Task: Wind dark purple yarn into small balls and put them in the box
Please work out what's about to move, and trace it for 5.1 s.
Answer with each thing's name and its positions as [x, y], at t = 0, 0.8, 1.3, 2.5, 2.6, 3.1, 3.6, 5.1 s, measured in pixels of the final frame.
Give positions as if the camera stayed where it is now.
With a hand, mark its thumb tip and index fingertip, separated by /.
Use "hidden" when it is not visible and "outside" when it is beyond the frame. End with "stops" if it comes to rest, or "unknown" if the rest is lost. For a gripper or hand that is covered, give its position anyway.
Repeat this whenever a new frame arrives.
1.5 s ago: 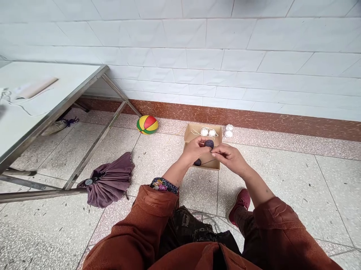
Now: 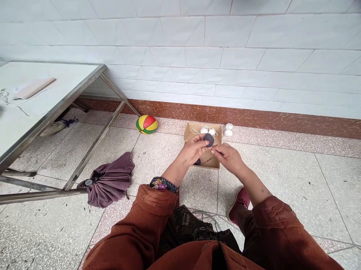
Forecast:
dark purple yarn ball: [209, 140] [219, 154] [209, 143] [213, 145] [214, 148] [212, 143] [216, 149] [208, 139]
left hand: [209, 143]/[208, 137] [220, 159]/[221, 140] [212, 147]/[209, 140] [214, 151]/[214, 138] [217, 155]/[216, 138] [211, 146]/[215, 136] [219, 156]/[217, 136] [210, 142]/[210, 135]
right hand: [213, 151]/[211, 154] [219, 143]/[221, 148] [213, 154]/[210, 156] [216, 152]/[215, 154] [219, 149]/[218, 151] [218, 145]/[216, 148] [221, 147]/[220, 149] [211, 158]/[211, 161]

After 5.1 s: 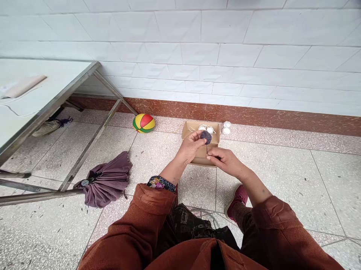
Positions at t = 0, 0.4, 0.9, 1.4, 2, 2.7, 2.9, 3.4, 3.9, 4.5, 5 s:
dark purple yarn ball: [206, 137] [218, 151] [206, 136] [220, 150] [204, 135] [221, 149] [221, 148] [215, 144] [215, 146] [219, 150] [210, 140]
left hand: [208, 140]/[207, 133] [217, 155]/[221, 139] [207, 140]/[208, 132] [219, 155]/[223, 138] [207, 140]/[207, 132] [221, 157]/[221, 143] [223, 156]/[223, 139] [218, 150]/[219, 138] [217, 152]/[220, 144] [218, 155]/[220, 141] [210, 145]/[209, 137]
right hand: [208, 156]/[209, 160] [221, 141]/[221, 146] [209, 154]/[210, 159] [222, 141]/[223, 144] [206, 159]/[209, 164] [224, 139]/[224, 145] [223, 139]/[224, 145] [216, 147]/[216, 151] [219, 146]/[219, 149] [222, 141]/[223, 144] [209, 153]/[208, 156]

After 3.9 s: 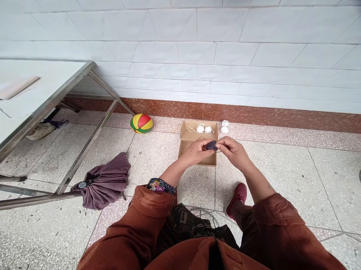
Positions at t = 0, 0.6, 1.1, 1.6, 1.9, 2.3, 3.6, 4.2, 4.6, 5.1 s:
dark purple yarn ball: [213, 146] [217, 149] [208, 139] [215, 147] [205, 136] [218, 146] [203, 138] [211, 139] [211, 150] [208, 144]
left hand: [215, 151]/[218, 143] [216, 154]/[218, 140] [208, 144]/[207, 136] [214, 152]/[212, 138] [207, 142]/[203, 131] [215, 151]/[215, 135] [203, 144]/[198, 130] [210, 144]/[208, 130] [208, 155]/[213, 136] [208, 151]/[211, 133]
right hand: [217, 145]/[217, 148] [220, 140]/[220, 143] [207, 152]/[206, 155] [218, 139]/[218, 144] [207, 152]/[208, 156] [219, 139]/[219, 143] [199, 165]/[196, 166] [211, 150]/[209, 153] [216, 141]/[215, 144] [215, 146]/[215, 148]

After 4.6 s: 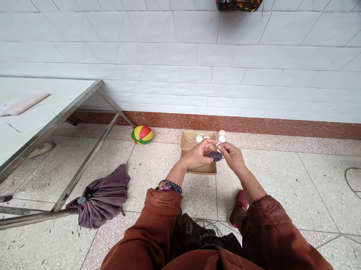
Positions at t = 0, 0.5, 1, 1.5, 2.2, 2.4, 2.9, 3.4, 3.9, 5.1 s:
dark purple yarn ball: [215, 156] [212, 151] [211, 144] [221, 159] [209, 153] [215, 159] [218, 158] [209, 148] [217, 153] [212, 148]
left hand: [213, 160]/[217, 144] [212, 157]/[213, 141] [211, 147]/[207, 138] [219, 164]/[221, 146] [210, 158]/[210, 144] [215, 164]/[217, 150] [217, 161]/[218, 147] [211, 152]/[208, 142] [216, 156]/[215, 144] [213, 151]/[208, 140]
right hand: [219, 148]/[218, 151] [218, 152]/[218, 154] [213, 156]/[214, 161] [223, 149]/[222, 152] [215, 157]/[213, 158] [218, 153]/[217, 156] [219, 151]/[220, 155] [211, 160]/[211, 163] [217, 153]/[215, 156] [213, 157]/[213, 162]

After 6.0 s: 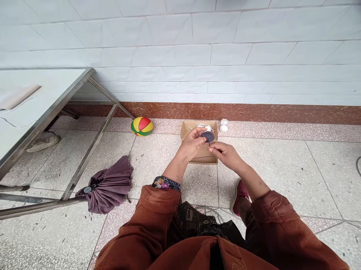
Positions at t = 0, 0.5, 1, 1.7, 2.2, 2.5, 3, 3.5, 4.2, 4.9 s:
dark purple yarn ball: [208, 137] [210, 144] [214, 144] [214, 143] [207, 135] [204, 135] [212, 140] [212, 143] [207, 139] [206, 137]
left hand: [208, 140]/[207, 131] [212, 147]/[212, 137] [216, 146]/[217, 141] [215, 145]/[217, 137] [207, 137]/[208, 130] [207, 139]/[203, 131] [211, 144]/[210, 133] [213, 149]/[212, 141] [210, 144]/[205, 133] [208, 141]/[203, 131]
right hand: [210, 149]/[210, 152] [215, 143]/[216, 146] [217, 140]/[220, 144] [218, 138]/[220, 142] [211, 145]/[211, 149] [208, 154]/[208, 158] [215, 142]/[216, 148] [222, 140]/[220, 145] [210, 151]/[212, 155] [205, 155]/[207, 160]

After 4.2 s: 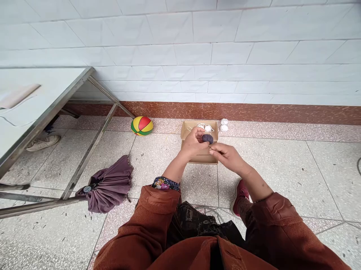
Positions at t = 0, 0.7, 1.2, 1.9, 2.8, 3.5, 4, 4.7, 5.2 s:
dark purple yarn ball: [208, 139] [206, 137] [218, 147] [220, 149] [217, 146] [213, 142] [214, 141] [218, 148] [210, 138]
left hand: [211, 144]/[205, 133] [208, 141]/[204, 131] [217, 152]/[217, 137] [220, 155]/[220, 138] [216, 152]/[218, 138] [218, 147]/[212, 139] [217, 146]/[216, 137] [221, 153]/[218, 143] [213, 143]/[207, 134]
right hand: [211, 151]/[212, 155] [206, 155]/[208, 160] [221, 139]/[220, 144] [224, 137]/[223, 142] [223, 138]/[222, 142] [220, 144]/[219, 147] [219, 142]/[219, 147] [221, 140]/[219, 144] [213, 150]/[214, 154]

